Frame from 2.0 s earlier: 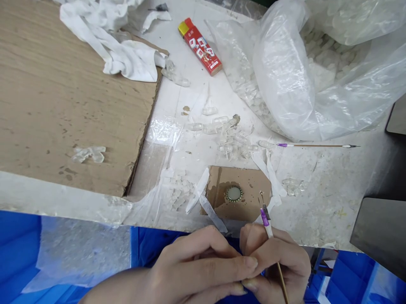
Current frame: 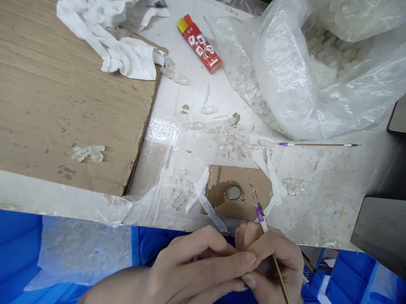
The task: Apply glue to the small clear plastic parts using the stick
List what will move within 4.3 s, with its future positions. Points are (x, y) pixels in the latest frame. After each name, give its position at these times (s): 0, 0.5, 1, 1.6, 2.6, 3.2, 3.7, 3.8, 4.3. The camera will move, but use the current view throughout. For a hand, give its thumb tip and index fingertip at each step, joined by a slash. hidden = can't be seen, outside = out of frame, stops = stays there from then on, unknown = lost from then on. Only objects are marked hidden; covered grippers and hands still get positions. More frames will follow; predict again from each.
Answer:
thin wooden glue brush with purple needle tool: (273, 256) (273, 256) (321, 246) (278, 243) (318, 245) (324, 243) (334, 262) (334, 263) (327, 264)
small clear plastic part: hidden hidden (292, 213) (299, 190) hidden hidden hidden hidden hidden
small clear plastic part: hidden hidden hidden hidden (230, 238) (226, 243) (235, 254) (236, 256) (237, 262)
right hand: (239, 280)/(238, 283) (239, 274)/(242, 279) (282, 214)/(285, 217) (251, 207)/(249, 208) (275, 233)/(273, 224) (300, 238)/(286, 232) (305, 259)/(285, 254) (301, 260)/(280, 255) (290, 265)/(271, 257)

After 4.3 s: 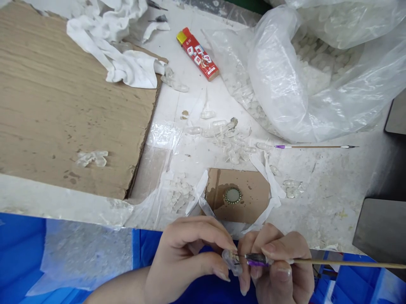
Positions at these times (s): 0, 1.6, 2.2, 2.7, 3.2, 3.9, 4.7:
thin wooden glue brush with purple needle tool: (316, 262) (276, 252) (277, 255) (275, 248) (275, 247) (275, 248) (272, 246)
small clear plastic part: (232, 262) (232, 251) (237, 267) (239, 265) (238, 267) (241, 272) (241, 263)
left hand: (251, 267)/(246, 256) (236, 266)/(247, 238) (243, 285)/(264, 261) (243, 277)/(255, 258) (235, 272)/(256, 258) (232, 271)/(262, 261) (238, 266)/(253, 251)
right hand: (283, 264)/(264, 255) (257, 236)/(242, 225) (248, 276)/(240, 267) (242, 273)/(239, 275) (236, 272)/(243, 274) (228, 273)/(248, 278) (246, 267)/(248, 272)

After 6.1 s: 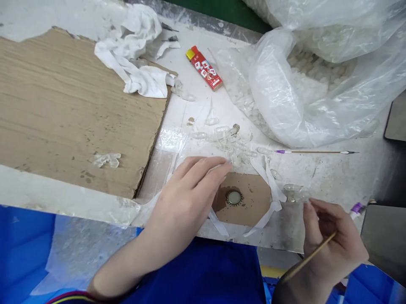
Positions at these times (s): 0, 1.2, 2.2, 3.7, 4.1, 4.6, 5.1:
thin wooden glue brush with purple needle tool: (320, 247) (263, 246) (301, 263) (298, 276) (296, 276) (299, 281) (278, 250)
small clear plastic part: hidden (211, 188) (230, 239) (239, 248) stops
left hand: (218, 175)/(232, 169) (206, 190)/(221, 189) (236, 238)/(243, 236) (248, 258)/(252, 239) (248, 265)/(252, 243) (251, 264)/(253, 239) (256, 265)/(254, 238)
right hand: (301, 202)/(307, 205) (246, 212)/(241, 217) (320, 258)/(288, 230) (275, 264)/(270, 265) (272, 264)/(271, 264) (275, 273)/(278, 274) (258, 237)/(246, 228)

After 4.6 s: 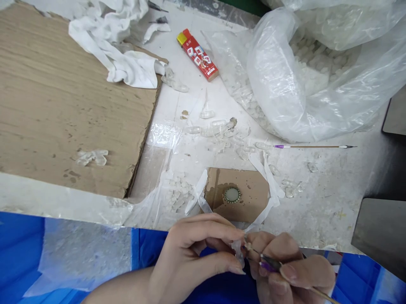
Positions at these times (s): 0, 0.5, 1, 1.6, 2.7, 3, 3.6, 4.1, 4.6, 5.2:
thin wooden glue brush with purple needle tool: (303, 285) (279, 249) (268, 248) (274, 250) (273, 254) (272, 254) (274, 258) (274, 261) (275, 263) (272, 261)
small clear plastic part: (239, 251) (237, 251) (238, 259) (239, 258) (240, 257) (241, 262) (244, 267) (244, 273) stops
left hand: (251, 263)/(253, 240) (257, 267)/(255, 239) (244, 268)/(249, 248) (250, 267)/(260, 249) (255, 267)/(263, 251) (252, 272)/(264, 257) (245, 277)/(257, 261) (236, 282)/(254, 270) (236, 284)/(257, 277) (236, 284)/(259, 273)
right hand: (277, 275)/(281, 279) (257, 235)/(245, 227) (241, 246)/(229, 256) (244, 252)/(237, 259) (246, 269)/(240, 271) (242, 269)/(242, 276) (235, 268)/(245, 280) (236, 274)/(242, 284) (238, 280)/(242, 282) (238, 279)/(240, 283)

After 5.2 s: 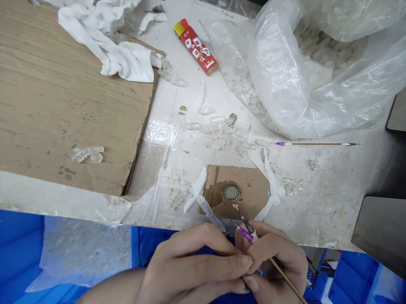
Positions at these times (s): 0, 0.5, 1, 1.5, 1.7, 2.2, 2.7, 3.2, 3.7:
thin wooden glue brush with purple needle tool: (272, 261) (272, 258) (272, 259) (314, 247) (328, 243) (263, 245) (261, 247) (306, 263) (308, 268)
small clear plastic part: (244, 276) (243, 272) (244, 273) (291, 206) (302, 190) hidden hidden hidden hidden
small clear plastic part: hidden hidden hidden hidden hidden (214, 174) (219, 224) (225, 232) (226, 236)
left hand: (235, 284)/(259, 274) (240, 283)/(257, 268) (279, 293)/(276, 251) (236, 189)/(243, 181) (210, 141)/(223, 140) (206, 172)/(225, 158) (215, 219)/(234, 226) (227, 227)/(249, 225) (235, 234)/(250, 228)

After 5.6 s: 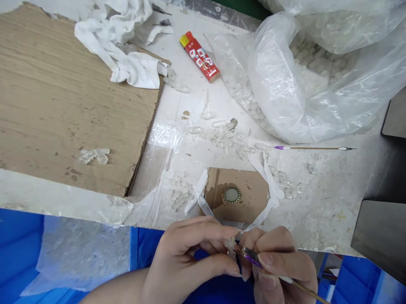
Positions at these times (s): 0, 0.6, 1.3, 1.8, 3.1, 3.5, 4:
thin wooden glue brush with purple needle tool: (293, 282) (291, 251) (273, 254) (271, 257) (276, 259) stops
small clear plastic part: (232, 249) (233, 255) (237, 257) (239, 262) (240, 270) (241, 274) (243, 275)
left hand: (246, 265)/(251, 236) (250, 268)/(254, 237) (244, 269)/(262, 243) (245, 278)/(269, 246) (245, 291)/(274, 251) (244, 291)/(276, 254) (240, 282)/(266, 257)
right hand: (272, 268)/(259, 263) (262, 231)/(252, 223) (243, 273)/(239, 270) (243, 271)/(243, 277) (237, 285)/(247, 289) (229, 283)/(250, 287) (226, 271)/(255, 282)

